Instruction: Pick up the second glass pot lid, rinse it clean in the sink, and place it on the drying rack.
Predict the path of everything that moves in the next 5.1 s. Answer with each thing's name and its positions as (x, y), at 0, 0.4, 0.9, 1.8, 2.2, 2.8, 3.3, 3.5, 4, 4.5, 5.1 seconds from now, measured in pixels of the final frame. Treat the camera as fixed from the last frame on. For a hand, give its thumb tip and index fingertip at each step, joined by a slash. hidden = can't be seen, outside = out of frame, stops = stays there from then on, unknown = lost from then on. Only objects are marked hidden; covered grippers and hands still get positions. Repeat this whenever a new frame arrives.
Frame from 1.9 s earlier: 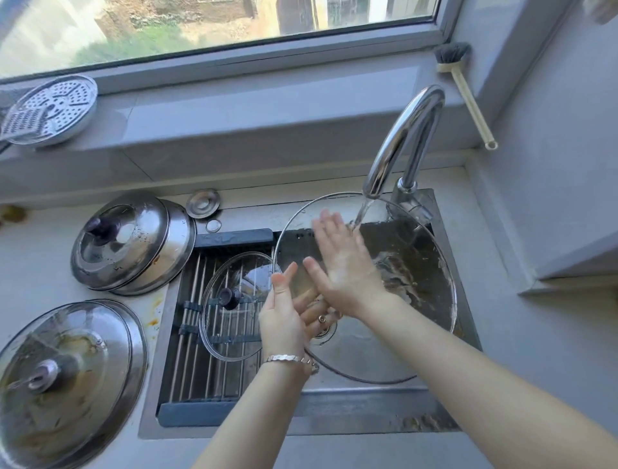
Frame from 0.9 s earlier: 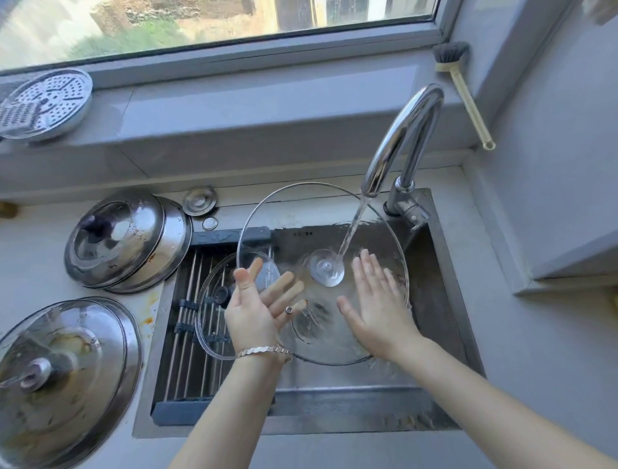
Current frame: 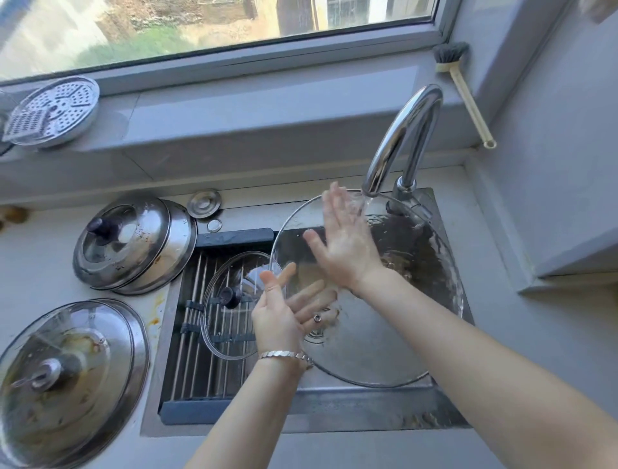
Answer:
glass pot lid with silver rim and round steel knob: (367, 288) (329, 258) (316, 257) (379, 294) (339, 290) (350, 303) (375, 316) (360, 293) (359, 297) (331, 272) (323, 298)
left hand: (262, 264)/(295, 260) (232, 264)/(264, 253) (230, 261)/(259, 253) (305, 314)/(328, 324) (269, 282)/(284, 290) (306, 303)/(315, 307) (361, 307)/(367, 314) (331, 276)/(342, 289) (274, 310)/(316, 314) (258, 297)/(279, 308) (274, 262)/(285, 281)
right hand: (306, 227)/(326, 188) (306, 344)/(287, 311) (333, 333)/(322, 288) (417, 225)/(409, 232) (406, 258)/(393, 264) (351, 347)/(333, 318) (372, 298)/(369, 283) (395, 249)/(413, 228) (431, 249)/(421, 264) (407, 225)/(396, 247) (379, 299)/(373, 307)

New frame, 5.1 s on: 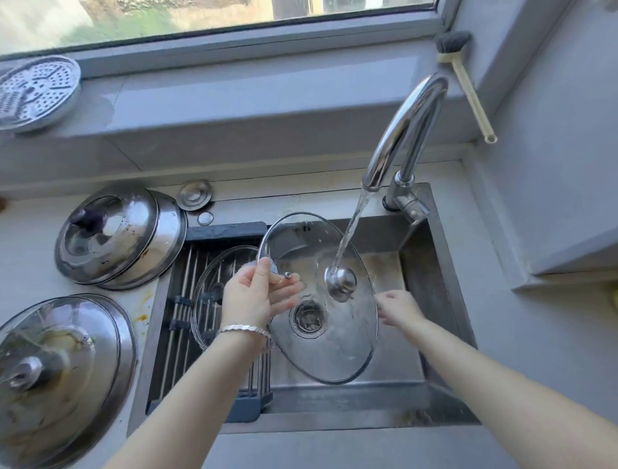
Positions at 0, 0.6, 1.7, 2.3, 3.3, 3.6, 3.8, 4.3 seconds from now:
glass pot lid with silver rim and round steel knob: (319, 296) (342, 283) (362, 314) (311, 342) (242, 318) (268, 294) (270, 296) (233, 323)
left hand: (268, 259)/(279, 278) (331, 242)/(333, 265) (285, 322)/(292, 335) (212, 369)/(219, 379) (182, 356)/(191, 361) (203, 345)/(205, 345) (206, 347)/(216, 344) (181, 344)/(192, 359)
right hand: (374, 296)/(368, 304) (401, 230)/(399, 238) (368, 291)/(360, 302) (317, 318)/(324, 326) (213, 312)/(222, 300) (232, 290)/(243, 274) (235, 293)/(242, 278) (199, 324)/(212, 308)

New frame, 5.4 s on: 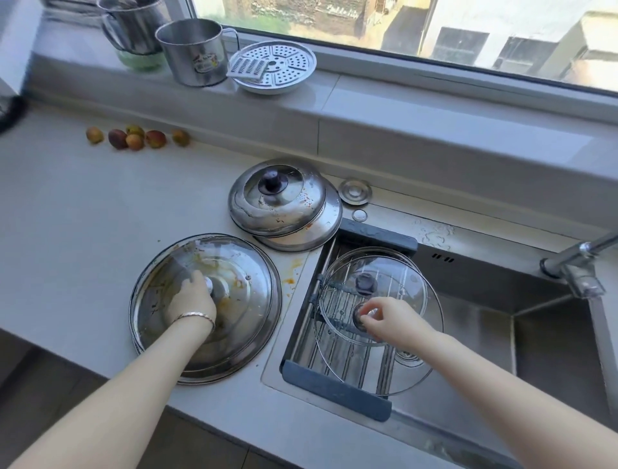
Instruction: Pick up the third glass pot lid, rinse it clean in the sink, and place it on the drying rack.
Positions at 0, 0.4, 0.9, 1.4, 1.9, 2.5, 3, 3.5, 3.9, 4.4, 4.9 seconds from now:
large glass pot lid with dark rim and looped knob: (203, 302) (204, 302) (257, 307) (457, 344) (517, 348) (506, 328) (525, 324) (540, 336) (549, 339) (539, 346) (532, 340)
chrome faucet handle: (585, 284) (585, 284) (585, 284) (585, 284) (585, 284) (590, 283) (594, 285) (612, 288) stops
left hand: (197, 291)/(195, 282) (195, 278)/(189, 302) (267, 284)/(252, 302) (487, 328)/(475, 325) (452, 274)/(481, 307) (473, 262)/(489, 296) (487, 256)/(505, 291) (501, 265)/(524, 298) (511, 262)/(531, 301) (508, 272)/(530, 311) (504, 268)/(523, 303)
right hand: (362, 313)/(356, 315) (350, 314)/(345, 316) (363, 281)/(362, 290) (564, 318)/(550, 340) outside/(617, 353) (574, 283)/(565, 297) (583, 295)/(579, 306) (542, 297)/(521, 258) (539, 292)/(514, 252) (546, 265)/(542, 246) (523, 289)/(507, 248)

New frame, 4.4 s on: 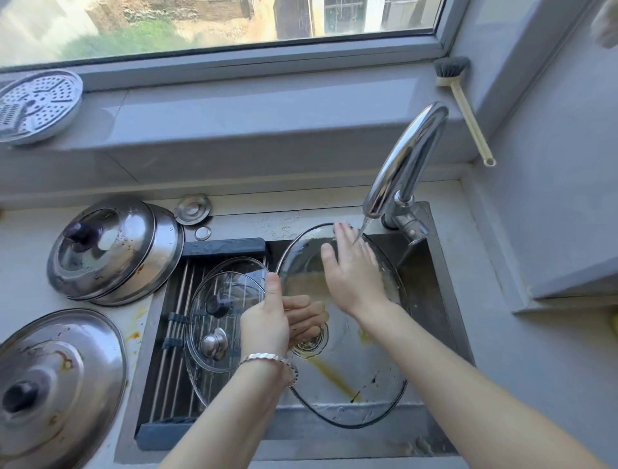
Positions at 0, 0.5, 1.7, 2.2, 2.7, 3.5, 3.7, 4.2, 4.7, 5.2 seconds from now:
large glass pot lid with dark rim and looped knob: (342, 325) (335, 322) (321, 279) (308, 280) (294, 281) (306, 301) (326, 329) (303, 311) (348, 314) (373, 372)
left hand: (275, 271)/(310, 301) (269, 269)/(303, 295) (242, 247)/(283, 267) (221, 280)/(268, 285) (202, 289)/(251, 291) (213, 296)/(260, 306) (225, 297)/(267, 322) (220, 286)/(260, 303) (312, 291)/(337, 302) (373, 383)/(368, 325)
right hand: (322, 244)/(334, 219) (275, 290)/(274, 244) (280, 339)/(270, 298) (315, 321)/(338, 268) (306, 320)/(331, 267) (350, 273)/(366, 248) (350, 236)/(352, 216) (349, 322)/(359, 285) (409, 328)/(367, 285) (374, 316)/(349, 325)

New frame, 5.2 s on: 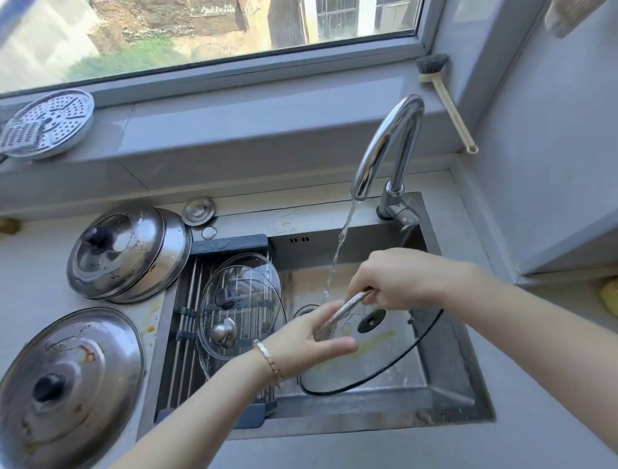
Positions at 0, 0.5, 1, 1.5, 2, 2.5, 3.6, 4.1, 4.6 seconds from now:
large glass pot lid with dark rim and looped knob: (367, 338) (340, 290) (353, 290) (344, 289) (374, 304) (360, 310) (322, 262) (311, 255) (299, 279)
left hand: (365, 343)/(361, 299) (287, 270)/(296, 253) (284, 273)/(299, 255) (278, 272)/(291, 254) (292, 281)/(314, 263) (279, 288)/(299, 272) (251, 278)/(266, 254) (252, 273)/(260, 247) (245, 266)/(259, 252)
right hand: (366, 290)/(345, 301) (319, 249)/(347, 220) (307, 280)/(322, 234) (326, 311)/(330, 257) (296, 288)/(294, 243) (318, 250)/(336, 213) (323, 325)/(304, 296) (314, 313)/(313, 280) (354, 297)/(364, 267)

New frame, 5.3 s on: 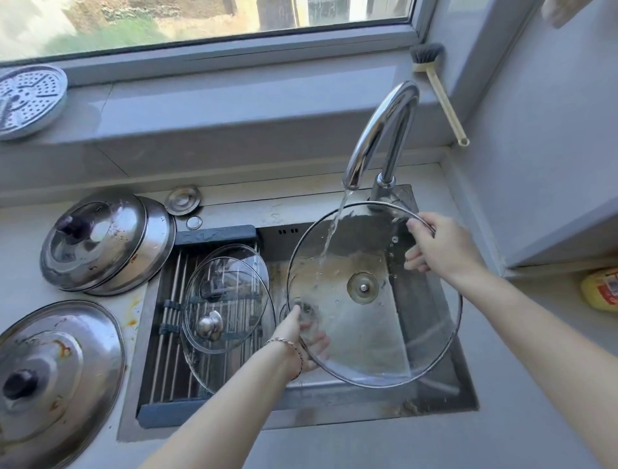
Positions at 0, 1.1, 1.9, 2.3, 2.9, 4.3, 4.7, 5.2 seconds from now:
large glass pot lid with dark rim and looped knob: (374, 294) (354, 311) (316, 282) (354, 269) (293, 253) (284, 271) (299, 299) (317, 304)
left hand: (301, 302)/(316, 320) (354, 387)/(345, 316) (246, 268)/(275, 265) (276, 280)/(299, 291) (210, 248)/(223, 268) (218, 240)/(241, 262) (256, 248)/(265, 272) (297, 249)/(296, 272)
right hand: (408, 219)/(402, 227) (414, 281)/(409, 295) (392, 269)/(371, 283) (428, 218)/(418, 248) (380, 230)/(371, 259) (380, 216)/(377, 211) (320, 276)/(330, 261) (345, 271)/(351, 309)

